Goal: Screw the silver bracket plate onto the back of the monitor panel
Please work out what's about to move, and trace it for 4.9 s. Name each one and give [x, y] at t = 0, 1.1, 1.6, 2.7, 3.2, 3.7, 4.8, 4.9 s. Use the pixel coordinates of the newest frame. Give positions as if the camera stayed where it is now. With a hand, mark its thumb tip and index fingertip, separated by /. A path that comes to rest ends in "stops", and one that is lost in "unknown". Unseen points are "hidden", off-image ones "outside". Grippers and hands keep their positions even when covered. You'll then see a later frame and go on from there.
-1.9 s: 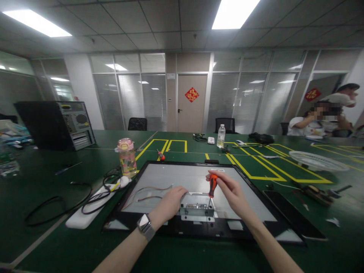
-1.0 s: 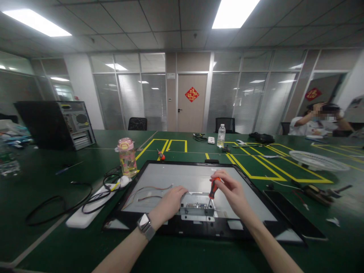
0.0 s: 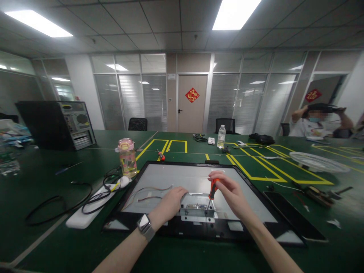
right hand: [217, 181]/[212, 180] [218, 179]/[210, 174] [216, 181]/[211, 174] [217, 180]/[212, 180] [218, 179]/[211, 177] [217, 179]/[208, 173] [219, 179]/[211, 171] [217, 179]/[211, 170]

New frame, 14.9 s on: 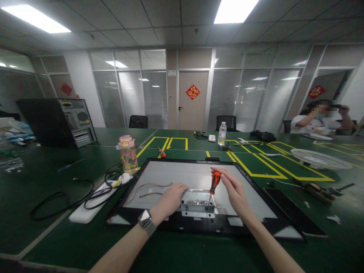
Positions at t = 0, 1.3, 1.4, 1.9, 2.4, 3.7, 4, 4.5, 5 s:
right hand: [220, 176]/[212, 170] [218, 177]/[213, 176] [219, 175]/[212, 172] [220, 176]/[212, 173] [217, 178]/[211, 175] [216, 181]/[213, 180] [220, 176]/[213, 175] [217, 179]/[213, 179] [217, 180]/[213, 181]

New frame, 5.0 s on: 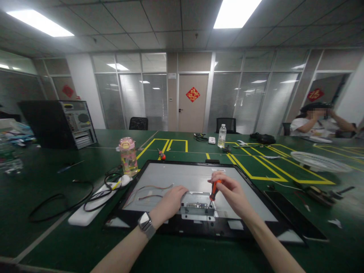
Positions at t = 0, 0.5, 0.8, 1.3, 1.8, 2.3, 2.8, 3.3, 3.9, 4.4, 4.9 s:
right hand: [217, 182]/[212, 184] [217, 179]/[211, 173] [220, 177]/[212, 171] [217, 180]/[211, 175] [221, 177]/[213, 178] [218, 181]/[214, 182] [218, 178]/[213, 177] [222, 175]/[214, 176] [218, 180]/[213, 178] [219, 179]/[213, 176] [214, 184]/[214, 179]

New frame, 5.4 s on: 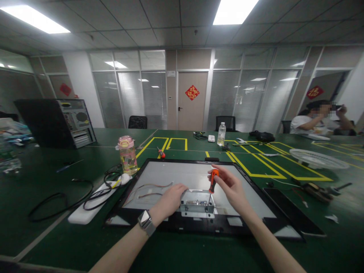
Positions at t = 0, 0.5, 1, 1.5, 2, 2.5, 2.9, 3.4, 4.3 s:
right hand: [216, 176]/[213, 168] [211, 182]/[211, 171] [211, 184]/[210, 172] [211, 183]/[209, 169] [210, 187]/[208, 167] [212, 181]/[209, 171] [212, 180]/[211, 171] [218, 177]/[211, 170] [216, 178]/[212, 175]

